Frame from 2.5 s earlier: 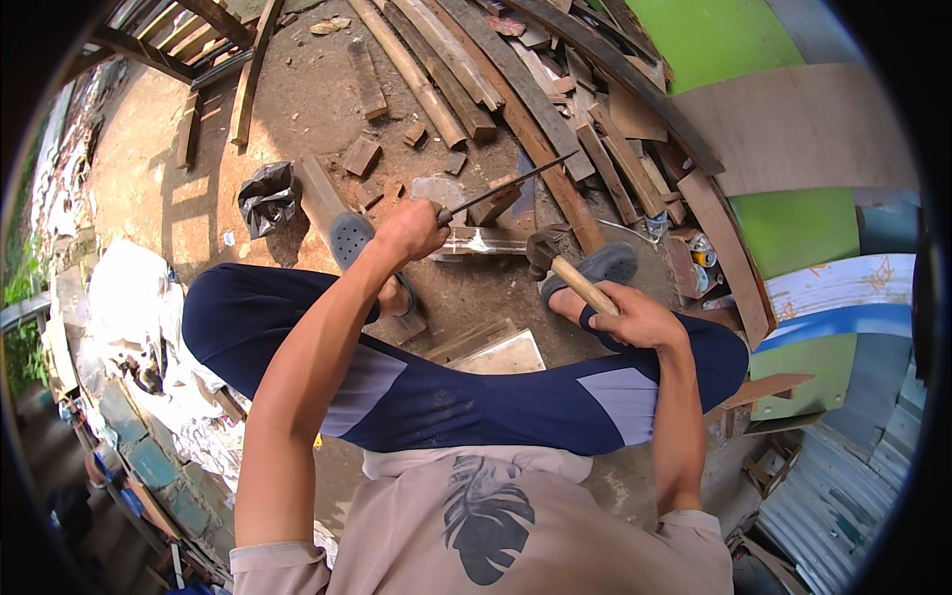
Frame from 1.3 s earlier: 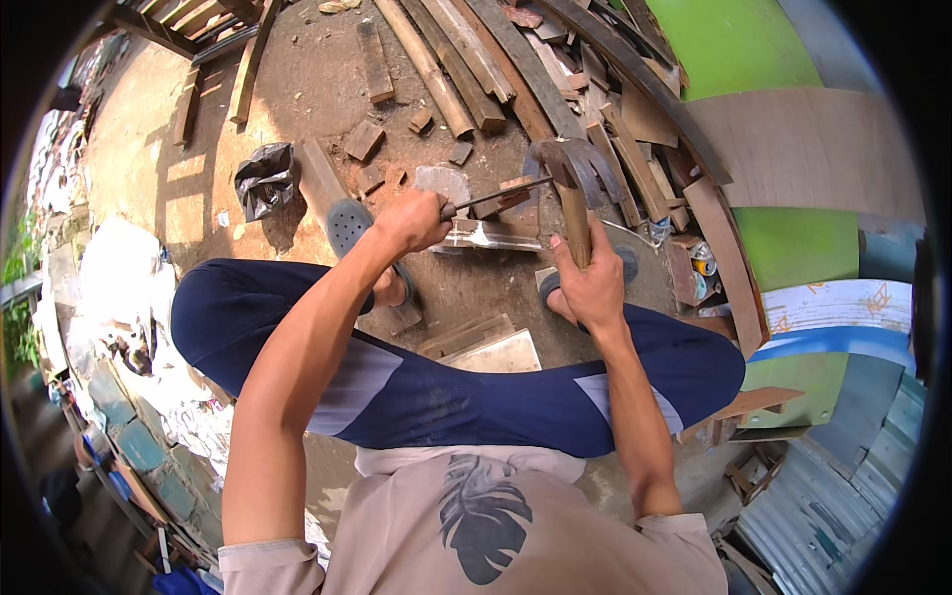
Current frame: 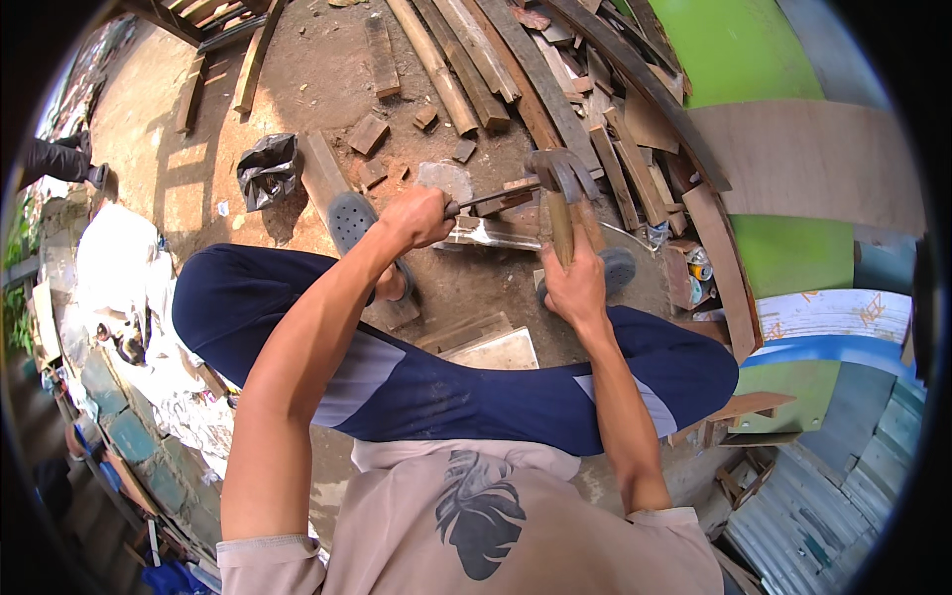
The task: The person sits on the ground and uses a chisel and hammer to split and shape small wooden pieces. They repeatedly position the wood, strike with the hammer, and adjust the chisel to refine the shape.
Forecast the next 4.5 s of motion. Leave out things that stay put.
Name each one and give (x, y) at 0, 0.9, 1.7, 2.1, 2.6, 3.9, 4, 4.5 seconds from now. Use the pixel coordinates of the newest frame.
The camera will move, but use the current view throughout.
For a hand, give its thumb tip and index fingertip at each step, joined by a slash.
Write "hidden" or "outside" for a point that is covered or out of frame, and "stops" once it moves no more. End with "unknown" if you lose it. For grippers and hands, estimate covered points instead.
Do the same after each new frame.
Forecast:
claw hammer with wooden handle: (561, 220) (564, 221) (554, 235) (565, 227) (582, 212) (564, 237) (585, 217) (579, 216)
right hand: (552, 246)/(559, 235) (547, 247)/(556, 236) (550, 256)/(560, 242) (558, 256)/(567, 240) (571, 246)/(578, 238) (561, 259)/(568, 247) (574, 247)/(580, 232) (568, 244)/(574, 231)

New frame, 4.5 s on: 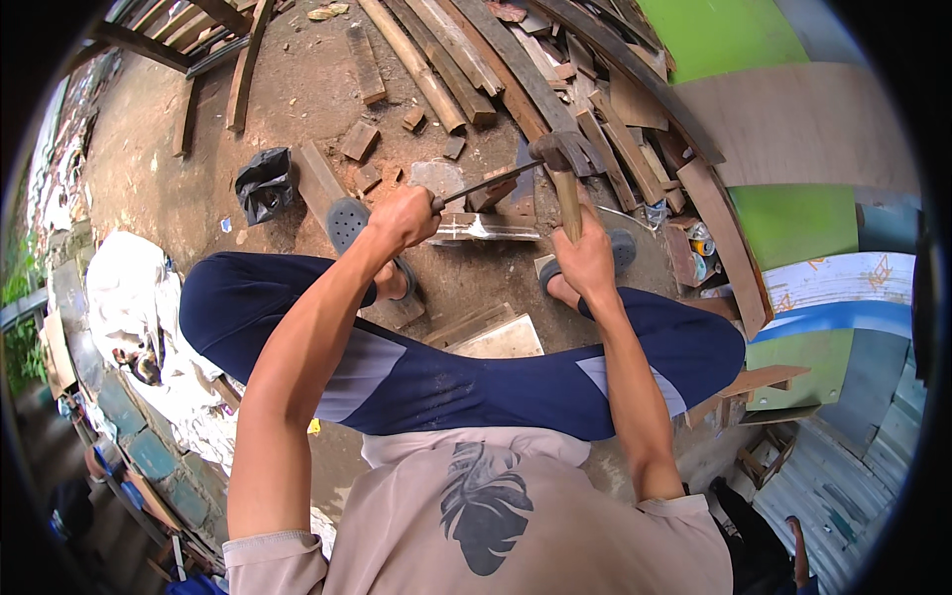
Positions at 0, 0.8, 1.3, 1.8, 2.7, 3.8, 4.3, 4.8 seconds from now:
machete with wooden handle: (479, 184) (503, 202) (490, 183) (483, 181) (479, 182) (496, 172) (495, 180) (493, 182)
claw hammer with wooden handle: (568, 199) (606, 188) (566, 201) (554, 181) (552, 176) (593, 180) (561, 198) (560, 198)
short wooden beam with notched end: (491, 192) (491, 192) (491, 192) (510, 185) (506, 185) (493, 184) stops
left hand: (431, 214)/(418, 213) (455, 237)/(448, 231) (457, 235)/(439, 244) (461, 237)/(449, 238) (455, 237)/(440, 240) (453, 214)/(446, 212) stops
right hand: (560, 228)/(565, 215) (580, 212)/(586, 210) (542, 197)/(550, 196) (520, 183)/(534, 179) (521, 175)/(529, 175) (562, 192)/(570, 194) (540, 211)/(556, 202) (546, 221)/(554, 208)

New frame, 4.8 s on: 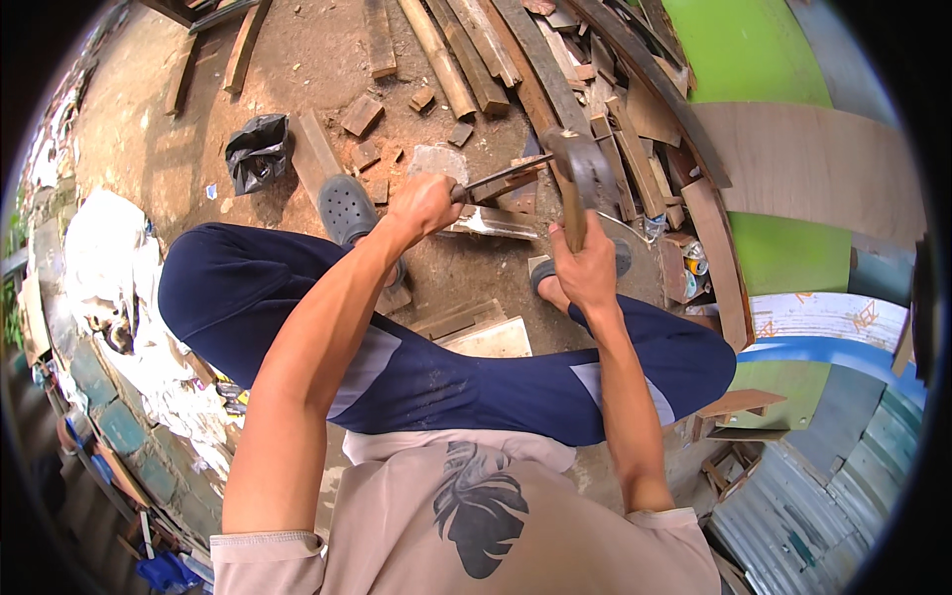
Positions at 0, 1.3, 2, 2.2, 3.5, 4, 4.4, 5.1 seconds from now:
machete with wooden handle: (498, 176) (505, 191) (483, 157) (449, 137) (541, 130) (409, 179) (363, 197) (383, 195)
claw hammer with wooden handle: (573, 205) (556, 227) (591, 198) (554, 232) (502, 293) stops
short wooden beam with notched end: (504, 181) (504, 181) (504, 179) (494, 164) (474, 140) (385, 217) (376, 217) (378, 227)
left hand: (452, 203)/(445, 201) (453, 208)/(446, 202) (451, 207)/(437, 205) (452, 190)/(440, 205) (499, 216)/(501, 190) (371, 172)/(364, 157) (344, 186)/(368, 208) (357, 184)/(375, 201)
right hand: (556, 226)/(565, 213) (544, 243)/(556, 234) (571, 207)/(574, 214) (550, 246)/(550, 251) (508, 181)/(492, 185) (423, 216)/(429, 225) (381, 235)/(396, 244) (400, 233)/(410, 248)

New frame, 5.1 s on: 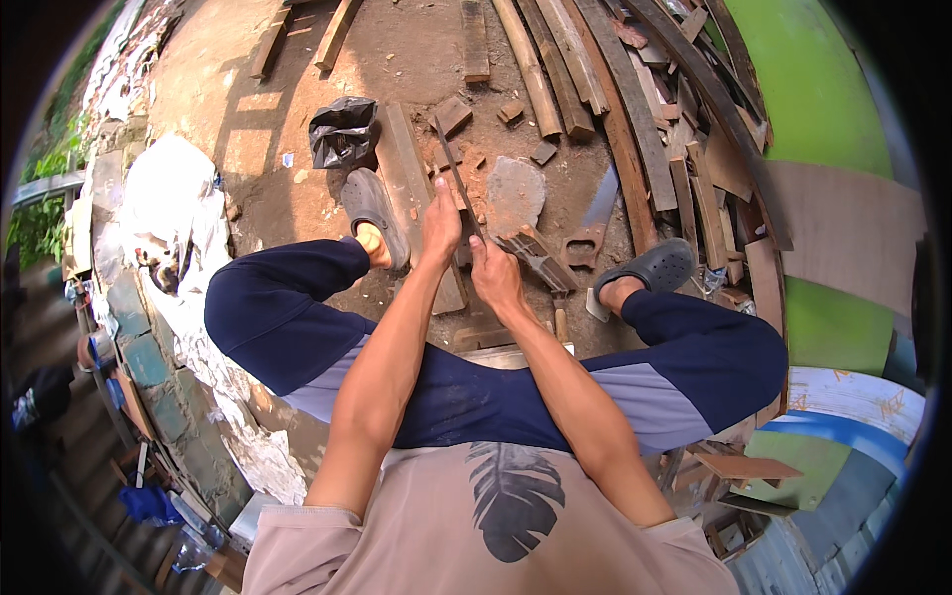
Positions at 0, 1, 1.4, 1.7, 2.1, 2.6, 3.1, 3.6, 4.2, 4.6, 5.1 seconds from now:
machete with wooden handle: (463, 196) (472, 199) (475, 235) (479, 269) (478, 261) (479, 282) (475, 281) (504, 232) (518, 221) (501, 212) (524, 189)
short wooden beam with notched end: (458, 226) (449, 229) (442, 230) (439, 232) (443, 230) (435, 220) (442, 225) (447, 242) (458, 253) (464, 255) (468, 254)
left hand: (439, 181)/(453, 201) (426, 183)/(447, 199) (405, 180)/(422, 193) (400, 180)/(418, 203) (402, 181)/(427, 203) (403, 179)/(424, 201) (412, 179)/(426, 197) (425, 197)/(427, 200) (477, 229)/(457, 210) (461, 219)/(447, 207) (431, 208)/(450, 183)
right hand: (473, 237)/(479, 254) (471, 238)/(473, 256) (492, 272)/(503, 293) (503, 297)/(517, 319) (501, 294)/(515, 318) (495, 288)/(489, 327) (477, 293)/(475, 316) (506, 267)/(503, 283) (509, 257)/(512, 260) (478, 241)/(486, 241) (499, 222)/(509, 211)

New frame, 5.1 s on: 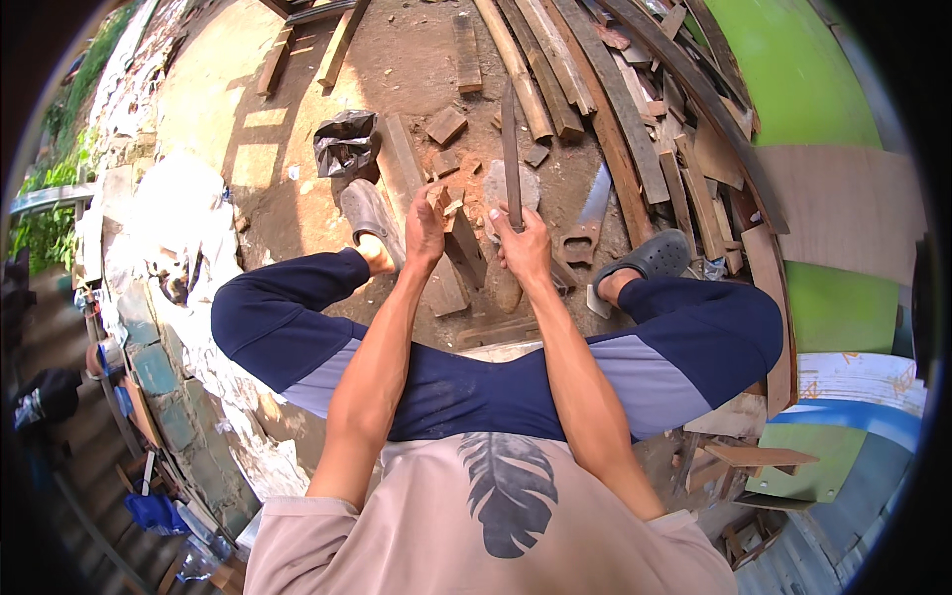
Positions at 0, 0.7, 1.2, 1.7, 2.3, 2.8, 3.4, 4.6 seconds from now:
machete with wooden handle: (513, 186) (512, 178) (531, 169) (523, 171) (505, 198) (501, 188) (471, 213) (469, 209)
short wooden beam with notched end: (457, 238) (447, 221) (466, 228) (467, 242) (473, 239) (471, 227) stops
left hand: (423, 204)/(443, 184) (407, 193)/(454, 179) (408, 185)/(483, 191) (426, 179)/(484, 202) (470, 212)/(467, 208) (455, 189)/(464, 186) (445, 193)/(463, 206) (433, 185)/(451, 191)
right hand: (491, 218)/(501, 209) (480, 230)/(482, 221) (497, 221)/(507, 203) (481, 232)/(496, 210) (475, 235)/(488, 221) (503, 221)/(505, 232) (479, 248)/(484, 243) (482, 248)/(486, 244)

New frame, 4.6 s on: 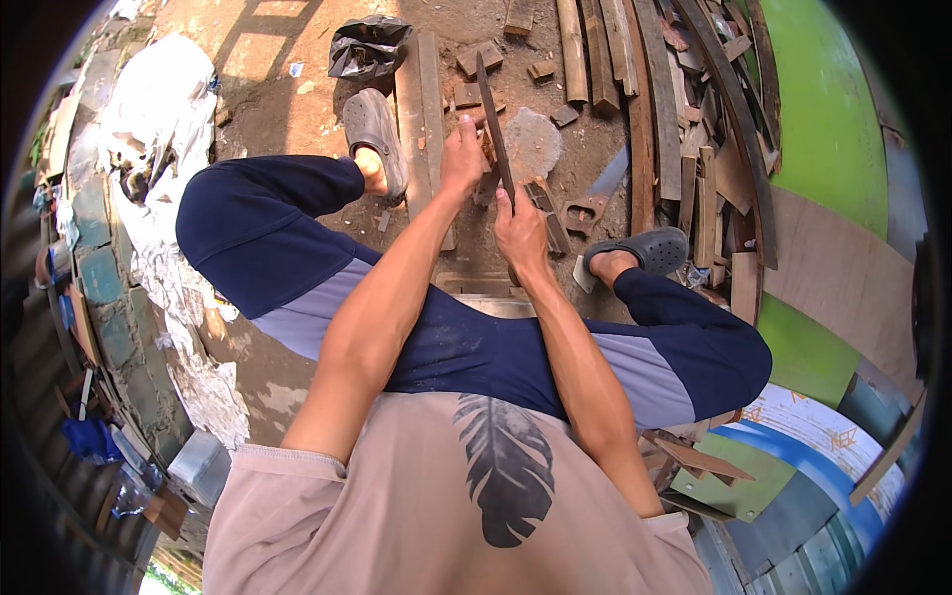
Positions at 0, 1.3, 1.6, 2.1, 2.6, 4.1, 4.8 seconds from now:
machete with wooden handle: (498, 149) (507, 162) (544, 152) (606, 141) (582, 152) (542, 139) (653, 141)
short wooden beam with notched end: (485, 167) (494, 175) (512, 164) (517, 163) (499, 154) (498, 152) (552, 153)
left hand: (467, 113)/(480, 125) (506, 47)/(479, 5) (504, 142)/(501, 143) (551, 132)/(528, 133) (523, 138)/(487, 127) (491, 98)/(478, 139) (542, 138)/(514, 140)
right hand: (502, 192)/(504, 189) (504, 205)/(508, 204) (536, 184)/(533, 183) (592, 168)/(569, 192) (583, 168)/(557, 195) (559, 170)/(542, 209) (581, 160)/(585, 174)

